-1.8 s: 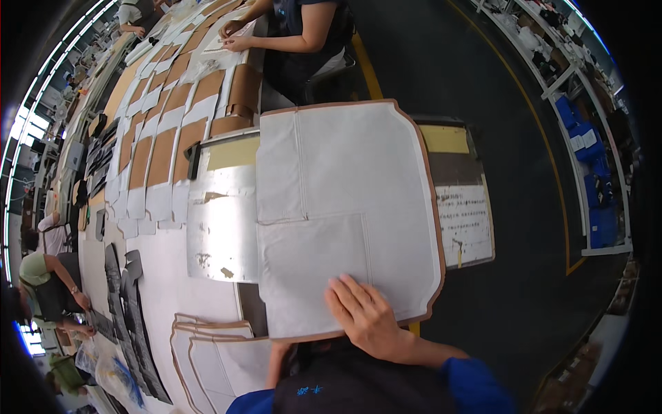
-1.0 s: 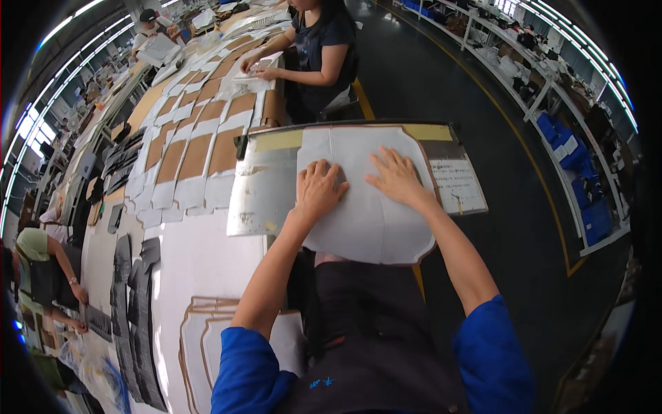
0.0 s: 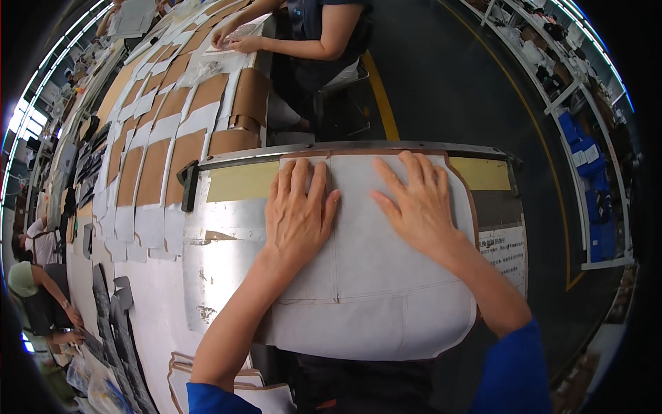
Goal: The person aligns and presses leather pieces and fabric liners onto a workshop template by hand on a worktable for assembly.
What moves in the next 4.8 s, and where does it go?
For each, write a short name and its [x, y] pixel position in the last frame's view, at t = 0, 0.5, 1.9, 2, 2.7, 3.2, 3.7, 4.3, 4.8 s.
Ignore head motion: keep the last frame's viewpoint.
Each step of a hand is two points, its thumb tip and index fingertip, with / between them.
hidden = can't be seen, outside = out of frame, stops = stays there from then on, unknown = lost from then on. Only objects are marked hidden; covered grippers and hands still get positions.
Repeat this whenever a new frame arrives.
white-lined brown leather panel: [364, 259] [381, 255] [369, 255] [369, 255] [368, 258] [368, 259] [372, 257] [382, 255] [378, 257]
left hand: [333, 192]/[322, 161] [331, 188]/[325, 159] [346, 193]/[323, 160] [343, 194]/[320, 160] [335, 188]/[323, 157] [337, 188]/[325, 157] [334, 193]/[321, 160] [332, 197]/[319, 162] [331, 207]/[320, 167]
right hand: [376, 195]/[381, 161] [402, 192]/[411, 162] [394, 192]/[405, 164] [386, 198]/[398, 164] [348, 188]/[341, 158] [371, 197]/[372, 164] [397, 200]/[401, 167] [397, 200]/[409, 166] [391, 203]/[407, 170]

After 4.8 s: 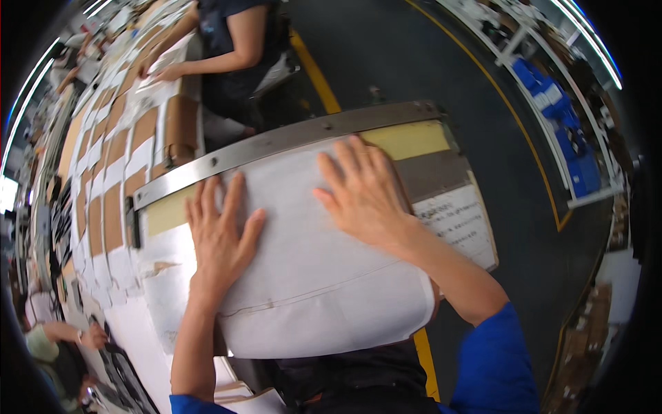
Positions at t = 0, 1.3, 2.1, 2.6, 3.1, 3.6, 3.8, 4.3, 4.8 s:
white-lined brown leather panel: [314, 253] [300, 248] [297, 254] [309, 264] [302, 312] [304, 309] [303, 309] [303, 315] [313, 310]
left hand: [255, 212]/[237, 176] [276, 221]/[247, 182] [270, 225]/[246, 185] [262, 219]/[242, 189] [261, 284]/[255, 256] [260, 273]/[256, 243] [259, 272]/[256, 239] [259, 272]/[257, 238] [207, 284]/[177, 267]
right hand: [317, 195]/[325, 156] [320, 215]/[317, 172] [322, 216]/[313, 176] [325, 212]/[316, 172] [322, 259]/[311, 241] [299, 254]/[281, 246] [298, 253]/[277, 239] [287, 263]/[269, 239] [363, 262]/[354, 237]

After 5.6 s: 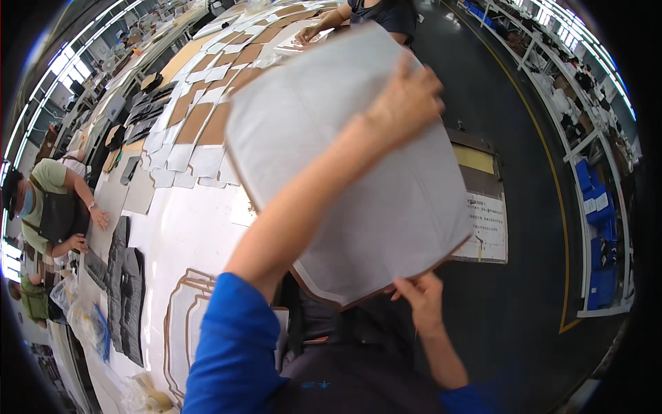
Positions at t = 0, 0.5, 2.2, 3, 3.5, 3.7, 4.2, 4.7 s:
white-lined brown leather panel: [346, 171] [366, 202] [384, 200] [379, 199] [376, 201] [375, 197] stops
left hand: [417, 110]/[425, 104] [356, 163]/[352, 144] [369, 151]/[369, 132] [369, 156]/[367, 135] [375, 161]/[369, 136] [378, 163]/[369, 137] [375, 164]/[373, 139] [372, 171]/[371, 144]
right hand: [396, 279]/[394, 272] [388, 182]/[388, 164] [395, 166]/[406, 144] [407, 165]/[417, 144] [410, 168]/[415, 145] [399, 172]/[409, 145] [390, 173]/[398, 147] [389, 176]/[398, 152]

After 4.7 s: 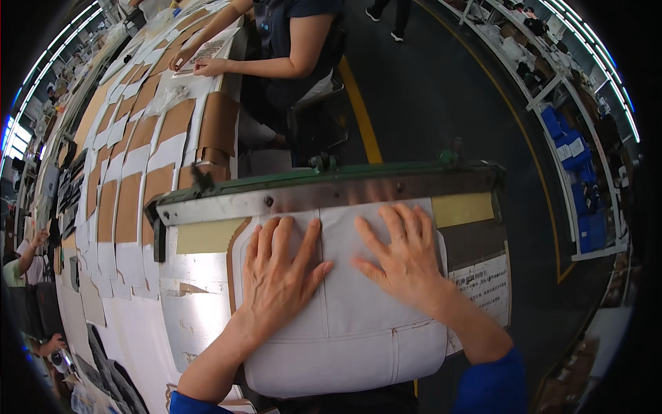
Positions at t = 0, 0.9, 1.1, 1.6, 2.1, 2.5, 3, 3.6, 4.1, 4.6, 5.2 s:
white-lined brown leather panel: [341, 302] [341, 309] [338, 311] [321, 346] [320, 343] [318, 340] [326, 342] [327, 343] [332, 342] stops
left hand: [325, 265]/[315, 224] [327, 258]/[315, 222] [321, 265]/[313, 230] [291, 318]/[291, 295] [280, 298]/[268, 272] [275, 293]/[273, 264] [304, 299]/[309, 275] [308, 296]/[315, 274] [306, 298]/[320, 273] [306, 301]/[323, 272] [308, 295]/[324, 269]
right hand: [353, 262]/[360, 222] [356, 256]/[361, 216] [360, 266]/[364, 226] [331, 306]/[329, 290] [307, 288]/[290, 269] [366, 293]/[351, 279] [359, 292]/[344, 279] [363, 294]/[351, 275] [380, 294]/[374, 280] [360, 292]/[347, 277] [343, 294]/[335, 272]

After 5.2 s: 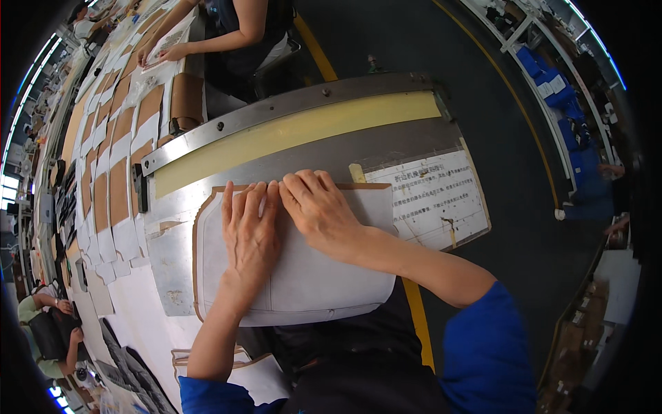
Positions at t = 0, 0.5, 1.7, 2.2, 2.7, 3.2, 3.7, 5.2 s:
white-lined brown leather panel: [296, 259] [290, 260] [295, 233] [297, 227] [299, 226] [303, 229] [298, 230] [318, 246]
left hand: [267, 213]/[274, 182] [253, 210]/[245, 183] [369, 187]/[379, 169] [366, 190]/[381, 168] [369, 183]/[383, 162] [364, 182]/[378, 163] [364, 186]/[381, 163] [263, 238]/[246, 229]
right hand: [299, 207]/[285, 184] [398, 201]/[392, 187] [396, 176]/[408, 179] [385, 163]/[393, 163] [392, 161]/[398, 162] [392, 175]/[383, 161] [394, 172]/[380, 151] [437, 195]/[439, 181]

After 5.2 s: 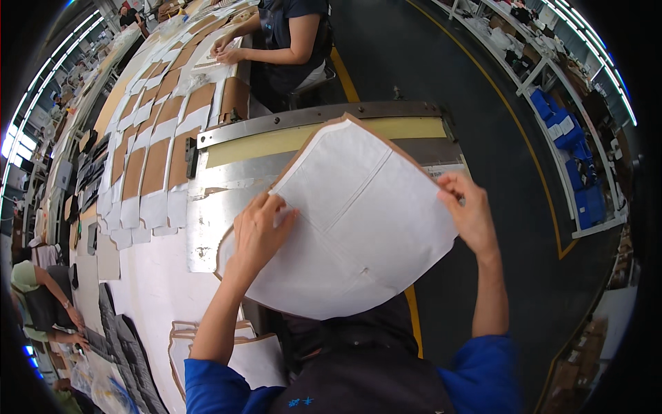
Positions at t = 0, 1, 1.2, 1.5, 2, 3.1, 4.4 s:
white-lined brown leather panel: [339, 223] [369, 209] [371, 211] [372, 213] [361, 216] [356, 213] [348, 207]
left hand: [292, 216]/[279, 206] [321, 159]/[315, 129] [319, 165]/[312, 131] [319, 168]/[312, 133] [316, 181]/[320, 170] [314, 197]/[323, 171] [313, 196]/[312, 171]
right hand: [437, 190]/[438, 178] [329, 149]/[330, 144] [331, 150]/[329, 147] [332, 146]/[332, 143] [339, 164]/[343, 156] [348, 169]/[341, 160] [327, 180]/[314, 158]

